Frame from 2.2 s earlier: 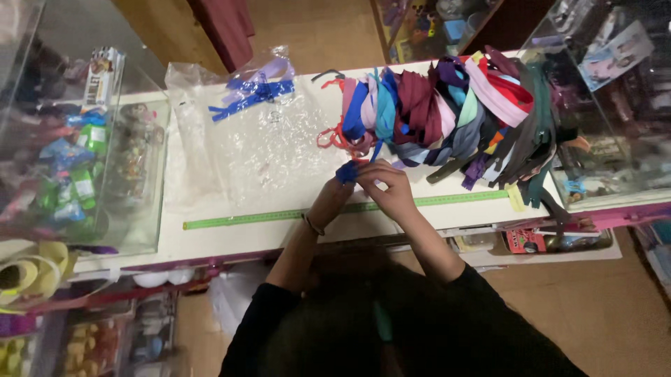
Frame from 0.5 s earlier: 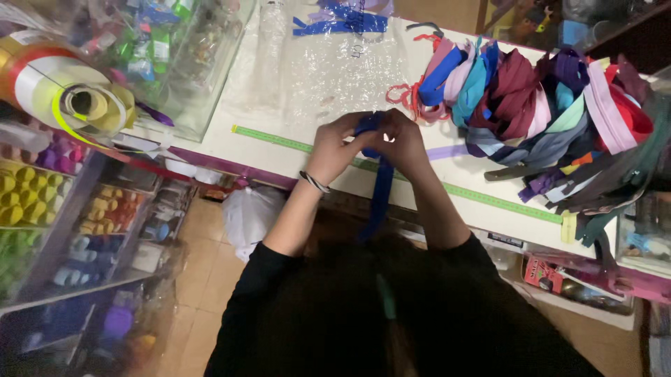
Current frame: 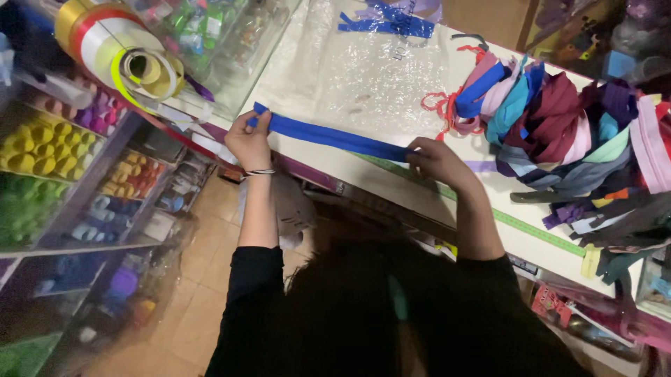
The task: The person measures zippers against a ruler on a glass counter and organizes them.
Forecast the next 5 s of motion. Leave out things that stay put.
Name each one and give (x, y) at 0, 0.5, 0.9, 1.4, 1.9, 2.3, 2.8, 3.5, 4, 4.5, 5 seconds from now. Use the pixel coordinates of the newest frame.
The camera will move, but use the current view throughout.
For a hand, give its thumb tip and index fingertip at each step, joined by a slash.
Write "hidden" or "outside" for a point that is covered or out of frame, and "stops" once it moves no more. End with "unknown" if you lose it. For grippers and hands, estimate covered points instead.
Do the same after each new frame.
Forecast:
royal blue zipper: (335, 138) (392, 146) (395, 148) (331, 135) (331, 134) (328, 134) (325, 130) (349, 145) (344, 155) stops
left hand: (269, 112)/(262, 111) (306, 127)/(306, 112) (332, 143)/(328, 132) (240, 102)/(237, 104) (387, 156)/(386, 145) (397, 162)/(386, 151) (393, 154)/(393, 151) (273, 113)/(272, 116) (275, 125)/(271, 124) (270, 125)/(265, 117) (267, 125)/(263, 117)
right hand: (406, 165)/(404, 153) (341, 140)/(337, 145) (325, 143)/(332, 157) (423, 162)/(425, 166) (403, 154)/(409, 161) (397, 164)/(399, 162) (393, 160)/(396, 160) (435, 191)/(437, 189) (428, 197)/(431, 194) stops

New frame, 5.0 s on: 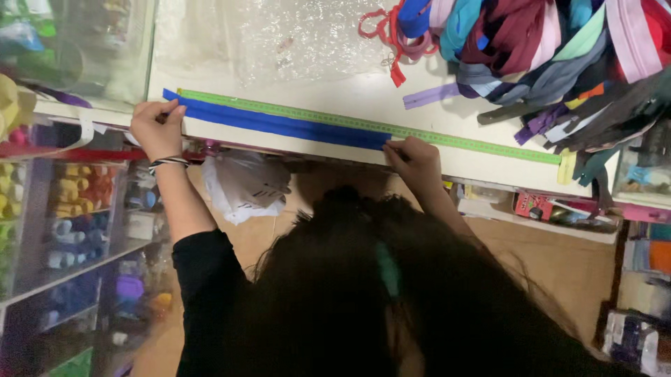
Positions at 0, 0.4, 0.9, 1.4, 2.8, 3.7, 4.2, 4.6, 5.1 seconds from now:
royal blue zipper: (281, 126) (280, 125) (277, 147) (334, 118) (291, 21) outside stops
short lavender zipper: (431, 96) (431, 96) (431, 96) (431, 96) (431, 96) (437, 97) (423, 102) (410, 110) (336, 131)
clear plastic bag marked 40: (304, 40) (304, 40) (304, 40) (304, 40) (300, 2) (293, 26) stops
left hand: (184, 108)/(174, 99) (198, 114)/(177, 101) (235, 146)/(247, 142) (321, 111)/(316, 107) (312, 92)/(309, 93) (234, 48)/(248, 44) (265, 101)/(258, 50) (355, 110)/(371, 124) (319, 116)/(315, 114)
right hand: (383, 150)/(387, 144) (372, 146)/(376, 139) (341, 160)/(345, 155) (336, 143)/(337, 134) (292, 11)/outside (415, 120)/(411, 106) (424, 114)/(414, 107) (367, 132)/(363, 130) (372, 173)/(363, 171)

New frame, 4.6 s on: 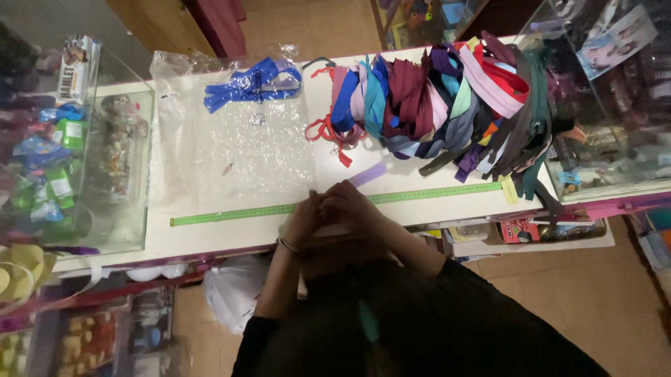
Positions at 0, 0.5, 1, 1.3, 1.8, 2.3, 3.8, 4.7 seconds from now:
short lavender zipper: (362, 178) (302, 212) (276, 219) (311, 210) (311, 210) (248, 218) (243, 215) (255, 223)
left hand: (313, 190)/(332, 197) (286, 203)/(283, 202) (245, 223)/(246, 215) (254, 222)/(258, 216) (252, 227)/(254, 220) (199, 219)/(200, 215) (278, 217)/(276, 218) (225, 226)/(221, 227)
right hand: (328, 204)/(324, 204) (337, 234)/(330, 235) (299, 217)/(304, 219) (263, 234)/(269, 228) (268, 231)/(272, 233) (296, 220)/(304, 221) (291, 223)/(295, 208) (294, 227)/(291, 221)

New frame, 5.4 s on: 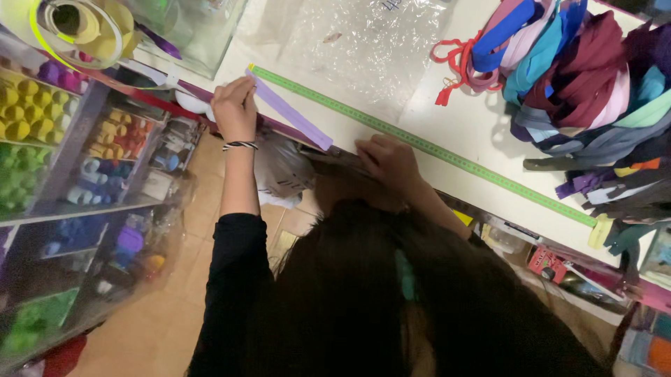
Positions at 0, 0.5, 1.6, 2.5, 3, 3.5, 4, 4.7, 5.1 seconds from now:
short lavender zipper: (291, 113) (296, 99) (296, 100) (301, 125) (327, 115) (358, 104) (356, 106) (454, 116) (438, 114)
clear plastic bag marked No 18: (275, 26) (275, 26) (275, 26) (275, 26) (275, 26) (275, 26) outside (379, 5) (371, 21)
left hand: (256, 88)/(257, 82) (251, 81)/(252, 77) (254, 80)/(251, 76) (270, 106)/(266, 95) (317, 124)/(313, 110) (266, 67)/(274, 51) outside (437, 71)/(441, 70) (426, 83)/(426, 83)
right hand: (356, 153)/(358, 147) (342, 148)/(338, 132) (336, 144)/(337, 125) (335, 137)/(346, 120) (340, 131)/(350, 135) (360, 123)/(368, 126) (360, 124)/(367, 127) (437, 133)/(440, 137) (438, 137)/(448, 123)

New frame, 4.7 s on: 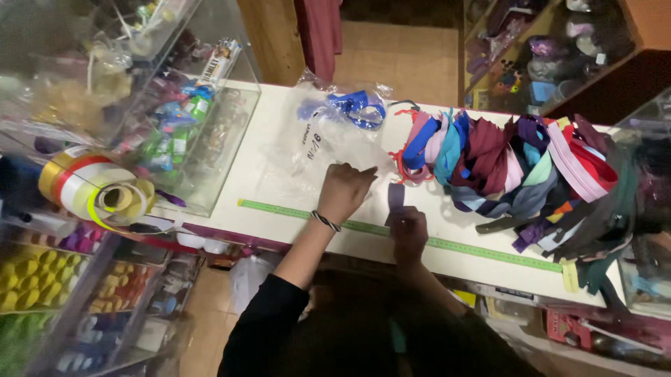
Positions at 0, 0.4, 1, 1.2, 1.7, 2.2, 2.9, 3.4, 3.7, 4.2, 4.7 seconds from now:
short lavender zipper: (395, 201) (386, 202) (365, 180) (343, 156) (305, 156) (318, 146) (308, 129) (280, 121) (289, 125) stops
clear plastic bag marked No 18: (315, 147) (319, 154) (322, 155) (327, 159) (320, 159) (326, 155) (326, 160) (285, 153) (271, 156) stops
left hand: (372, 174)/(375, 173) (373, 183)/(374, 184) (380, 199)/(384, 192) (384, 202)/(389, 197) (375, 199)/(379, 192) (382, 207)/(383, 208) (321, 207)/(319, 208) (254, 190)/(260, 188) (226, 187)/(226, 189) (246, 218)/(218, 221) (284, 204)/(280, 184)
right hand: (391, 217)/(395, 219) (396, 220)/(399, 208) (377, 194)/(374, 196) (347, 173)/(348, 163) (341, 155)/(341, 153) (327, 163)/(330, 158) (303, 145)/(316, 119) (276, 159)/(266, 133) (280, 231)/(262, 227) (366, 191)/(377, 180) (390, 177)/(385, 154)

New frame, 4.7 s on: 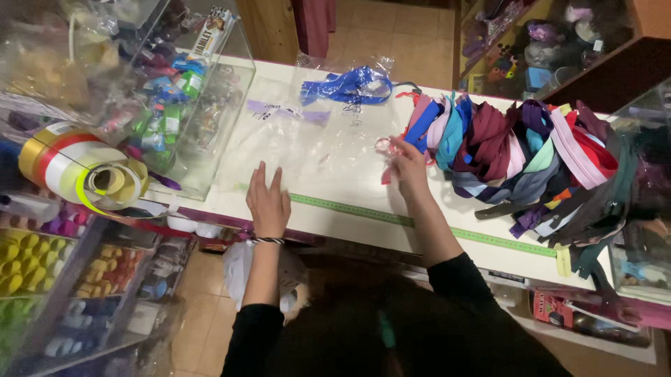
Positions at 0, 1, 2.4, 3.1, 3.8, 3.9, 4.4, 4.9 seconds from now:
teal zipper: (451, 138) (451, 138) (442, 156) (309, 208) (422, 181) (413, 188) (310, 204) (301, 203)
clear plastic bag marked 40: (344, 128) (368, 134) (353, 135) stops
clear plastic bag marked No 18: (273, 145) (272, 126) (270, 136) stops
left hand: (283, 190)/(279, 169) (300, 140)/(278, 142) (386, 163)/(411, 174) (255, 197)/(262, 188) (338, 237)/(345, 228) (346, 235)/(353, 226) (261, 193)/(271, 190) (219, 198)/(232, 191)
right hand: (393, 164)/(387, 139) (408, 187)/(414, 161) (402, 195)/(406, 191) (374, 218)/(374, 212) (482, 134)/(487, 127) (448, 127)/(441, 123) (339, 213)/(340, 198) (364, 208)/(375, 200)

